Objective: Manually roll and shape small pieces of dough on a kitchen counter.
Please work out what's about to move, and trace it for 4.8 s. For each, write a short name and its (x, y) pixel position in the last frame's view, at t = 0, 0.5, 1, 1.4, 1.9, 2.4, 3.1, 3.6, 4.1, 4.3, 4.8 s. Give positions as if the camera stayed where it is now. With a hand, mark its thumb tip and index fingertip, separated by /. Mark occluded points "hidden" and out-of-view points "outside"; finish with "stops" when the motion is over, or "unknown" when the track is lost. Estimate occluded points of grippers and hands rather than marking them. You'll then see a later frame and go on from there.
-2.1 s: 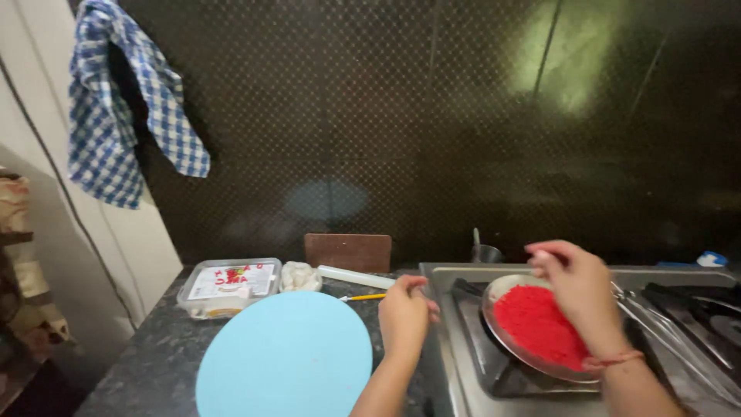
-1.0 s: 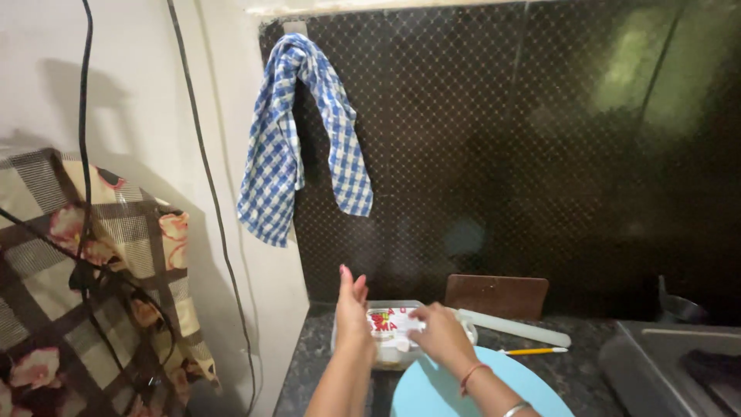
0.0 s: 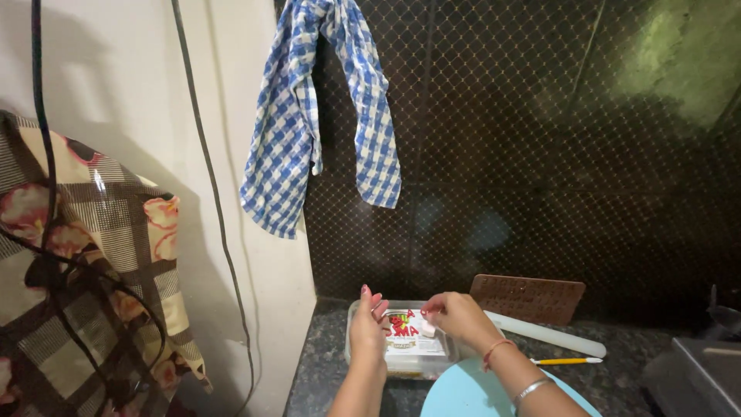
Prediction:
small white dough cube: (427, 329) (427, 311) (430, 312) (427, 314) (427, 307) (430, 309) (433, 310) (431, 310) stops
left hand: (364, 290)/(381, 296) (412, 303)/(417, 307) (423, 309)/(429, 316) (426, 310)/(431, 315) (412, 302)/(430, 308) (423, 301)/(433, 307) (427, 303)/(433, 308) (426, 303)/(431, 307) (413, 304)/(431, 311) (414, 308)/(430, 314) (401, 296)/(417, 308)
right hand: (429, 315)/(426, 310) (416, 316)/(416, 302) (420, 332)/(415, 306) (423, 329)/(418, 303) (419, 321)/(419, 303) (422, 322)/(420, 293) (425, 322)/(424, 308) (425, 324)/(422, 309) (423, 326)/(420, 312) (423, 327)/(418, 310) (424, 322)/(423, 306)

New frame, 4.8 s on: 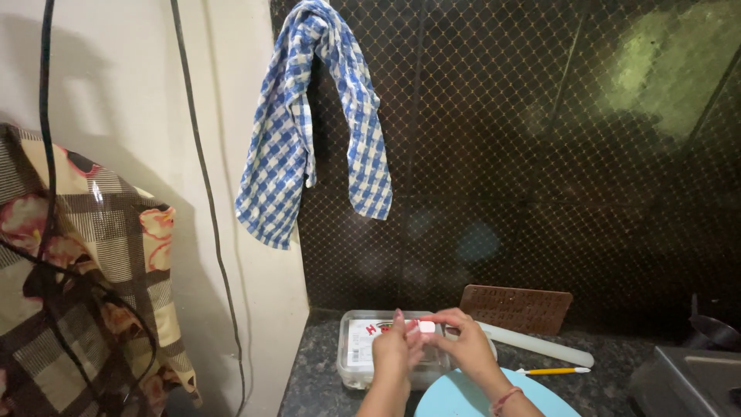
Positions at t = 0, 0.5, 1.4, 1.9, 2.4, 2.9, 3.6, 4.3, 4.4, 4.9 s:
left hand: (400, 312)/(416, 324) (397, 323)/(406, 322) (435, 391)/(431, 376) outside/(455, 415) outside outside outside outside outside outside
right hand: (423, 339)/(422, 323) (421, 349)/(431, 319) outside/(491, 381) outside/(483, 405) outside outside outside outside outside outside

